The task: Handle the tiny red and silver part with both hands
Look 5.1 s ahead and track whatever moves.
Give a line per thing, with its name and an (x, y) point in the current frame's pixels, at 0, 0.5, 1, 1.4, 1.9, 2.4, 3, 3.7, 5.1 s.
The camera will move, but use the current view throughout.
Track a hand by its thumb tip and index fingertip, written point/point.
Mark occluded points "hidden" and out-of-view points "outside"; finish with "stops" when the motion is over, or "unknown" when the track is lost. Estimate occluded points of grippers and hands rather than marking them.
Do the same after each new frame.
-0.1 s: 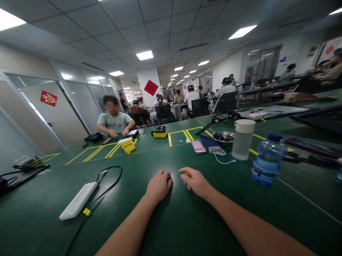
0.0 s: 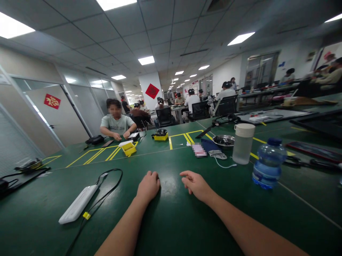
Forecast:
left hand: (158, 179)/(158, 178) (136, 184)/(134, 183) (163, 187)/(166, 184) (176, 192)/(179, 192) (174, 192)/(176, 188) (173, 187)/(176, 182) (173, 187)/(177, 180) (177, 187)/(178, 181) (176, 185)/(176, 179)
right hand: (183, 178)/(180, 176) (183, 179)/(180, 181) (179, 195)/(177, 188) (182, 197)/(181, 196) (180, 196)/(181, 195) (186, 186)/(180, 186) (184, 184)/(178, 184) (180, 183)/(178, 181) (180, 183)/(178, 181)

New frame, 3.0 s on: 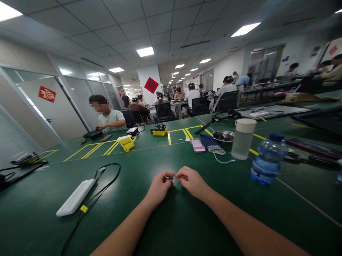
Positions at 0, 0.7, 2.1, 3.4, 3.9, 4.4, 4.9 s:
tiny silver metal part: (173, 179) (175, 179) (173, 179) (173, 177) (171, 173) stops
left hand: (171, 183)/(175, 176) (175, 182)/(176, 177) (174, 180)/(174, 174) (173, 177)/(174, 172) (156, 165)/(169, 170) (152, 165)/(168, 170) (158, 166)/(168, 171)
right hand: (182, 179)/(176, 179) (178, 179)/(176, 177) (178, 178)/(176, 177) (178, 179)/(176, 177) (192, 160)/(183, 168) (191, 162)/(183, 168) (186, 167)/(183, 168)

